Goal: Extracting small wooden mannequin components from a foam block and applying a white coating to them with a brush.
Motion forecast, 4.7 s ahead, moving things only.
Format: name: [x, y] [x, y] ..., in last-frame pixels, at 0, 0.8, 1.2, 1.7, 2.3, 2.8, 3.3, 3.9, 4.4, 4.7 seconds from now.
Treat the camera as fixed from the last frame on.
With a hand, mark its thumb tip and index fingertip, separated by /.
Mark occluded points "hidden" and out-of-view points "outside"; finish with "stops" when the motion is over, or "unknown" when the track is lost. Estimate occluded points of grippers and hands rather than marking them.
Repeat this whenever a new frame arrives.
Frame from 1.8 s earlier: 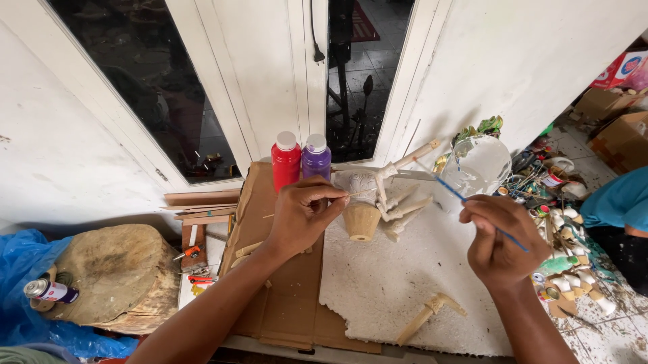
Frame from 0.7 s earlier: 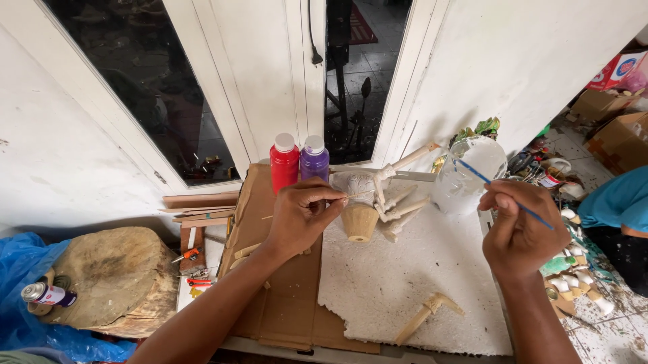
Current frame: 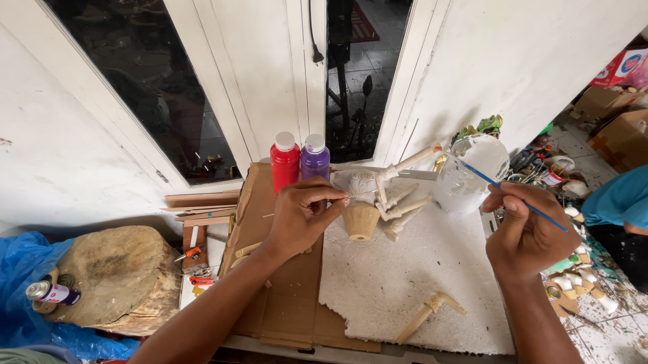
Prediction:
blue paintbrush: [500, 188] [498, 186] [491, 188] [492, 186] [493, 186] [481, 192] [446, 204] [437, 207] stops
right hand: [517, 193]/[506, 188] [516, 195]/[504, 188] [504, 195]/[489, 188] [506, 193]/[493, 187] [506, 192]/[494, 186] [496, 203]/[483, 192] [461, 218]/[448, 209] [447, 218]/[437, 209] stops

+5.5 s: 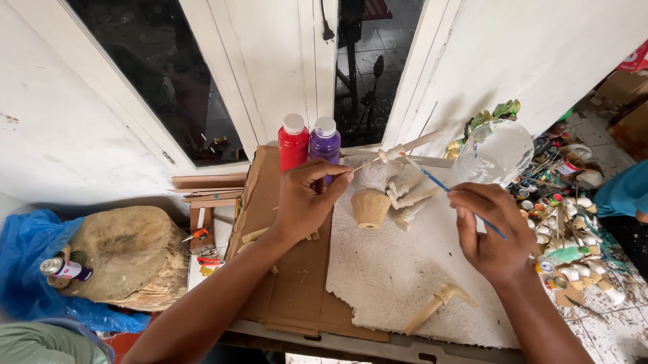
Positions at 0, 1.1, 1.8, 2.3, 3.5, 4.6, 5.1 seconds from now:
thin wooden skewer: [355, 170] [359, 175] [360, 173] [362, 175] [362, 180] stops
right hand: [463, 206]/[453, 196] [456, 208]/[443, 198] [453, 207]/[442, 196] [458, 207]/[446, 196] [462, 207]/[449, 197] [455, 206]/[438, 199] [456, 207]/[440, 200]

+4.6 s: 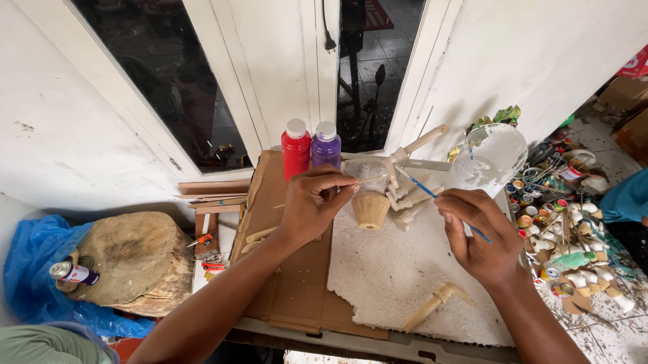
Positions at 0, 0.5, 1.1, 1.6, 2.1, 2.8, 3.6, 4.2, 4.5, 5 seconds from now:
blue paintbrush: [439, 200] [441, 201] [452, 204] [458, 208] [452, 206] [469, 188] [460, 195] [459, 197] [447, 204] [440, 201]
thin wooden skewer: [363, 180] [365, 181] [365, 184] [364, 182] [365, 183] [365, 183] [362, 179] [355, 170] stops
right hand: [451, 206]/[435, 199] [452, 207]/[436, 200] [466, 208]/[451, 204] [472, 212]/[457, 209] [465, 211]/[450, 205] [484, 198]/[470, 187] [477, 202]/[465, 193] [470, 207]/[458, 199] [460, 214]/[447, 206] [451, 214]/[440, 201]

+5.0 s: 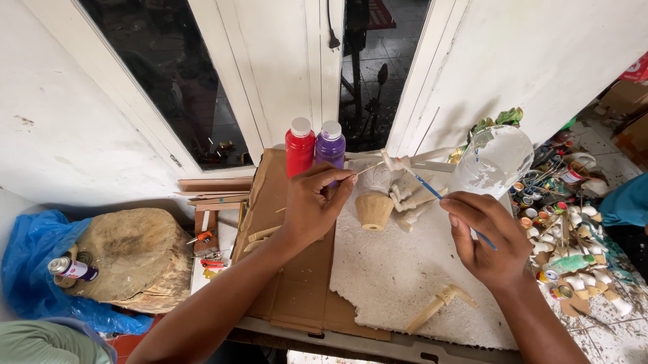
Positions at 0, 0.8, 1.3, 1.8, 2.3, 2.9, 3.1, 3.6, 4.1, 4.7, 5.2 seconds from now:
blue paintbrush: [446, 202] [443, 205] [462, 201] [475, 203] [476, 197] [501, 184] [484, 192] [458, 195] [461, 197] stops
right hand: [456, 216]/[445, 203] [455, 219]/[442, 209] [472, 210]/[463, 200] [487, 208]/[474, 201] [487, 202]/[475, 197] [514, 189]/[502, 183] [497, 195]/[487, 191] [454, 199]/[449, 189] [455, 199]/[450, 189] [462, 194]/[459, 187] [459, 192]/[455, 186]

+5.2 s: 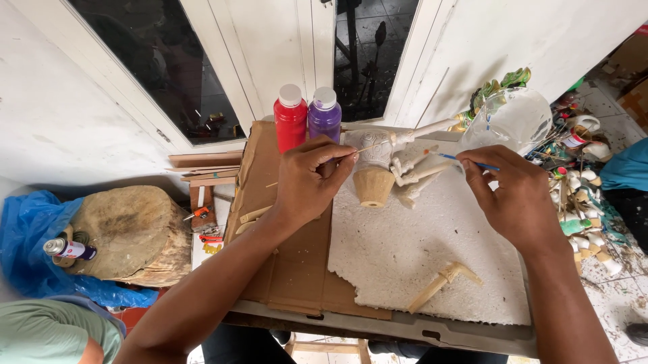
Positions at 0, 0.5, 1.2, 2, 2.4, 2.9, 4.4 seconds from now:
blue paintbrush: [470, 163] [473, 166] [478, 165] [476, 164] [468, 167] [433, 175] [444, 189]
thin wooden skewer: [361, 150] [361, 150] [360, 149] [360, 149] [368, 162] [375, 170] [402, 194]
white-coated wooden mannequin limb: [417, 133] [419, 133] [414, 131] [415, 134] [420, 144] [425, 161] [449, 186]
left hand: [351, 153]/[355, 152] [351, 154]/[355, 152] [351, 154]/[352, 152] [350, 153]/[353, 152] [359, 163]/[364, 157] [365, 169]/[372, 171] [388, 202]/[390, 199]
right hand: [466, 163]/[461, 157] [467, 166]/[460, 160] [488, 165]/[477, 165] [486, 173]/[475, 167] [475, 178]/[467, 166] [435, 181]/[433, 172] [457, 209]/[453, 193]

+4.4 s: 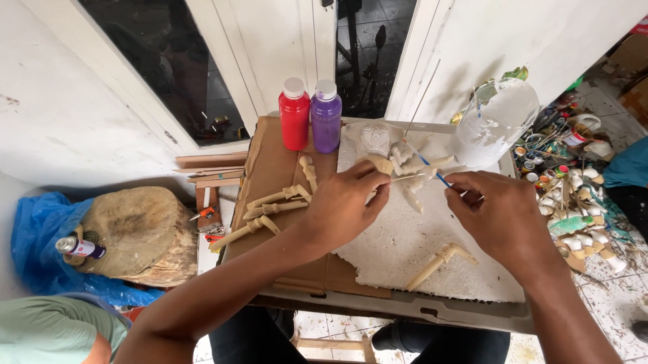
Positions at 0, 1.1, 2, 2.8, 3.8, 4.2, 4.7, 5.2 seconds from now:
blue paintbrush: [437, 175] [457, 224] [455, 221] [454, 221] [451, 221] [453, 217] [443, 215] [416, 239]
thin wooden skewer: [398, 179] [408, 221] [412, 209] [411, 212] [407, 216] [402, 214] [383, 195] [367, 187]
white-coated wooden mannequin limb: [441, 170] [465, 221] [462, 208] [462, 208] [458, 202] stops
left hand: [385, 186]/[387, 184] [395, 231]/[386, 233] [372, 224]/[387, 224] [375, 218]/[385, 222] [369, 222]/[380, 228] [388, 218]/[378, 220] [369, 201]/[370, 200] [358, 192]/[360, 192]
right hand: [450, 193]/[447, 178] [472, 242]/[468, 233] [467, 241]/[465, 228] [468, 242]/[464, 229] [466, 242]/[462, 228] [467, 237]/[464, 224] [461, 230]/[457, 226] [443, 271]/[424, 247]

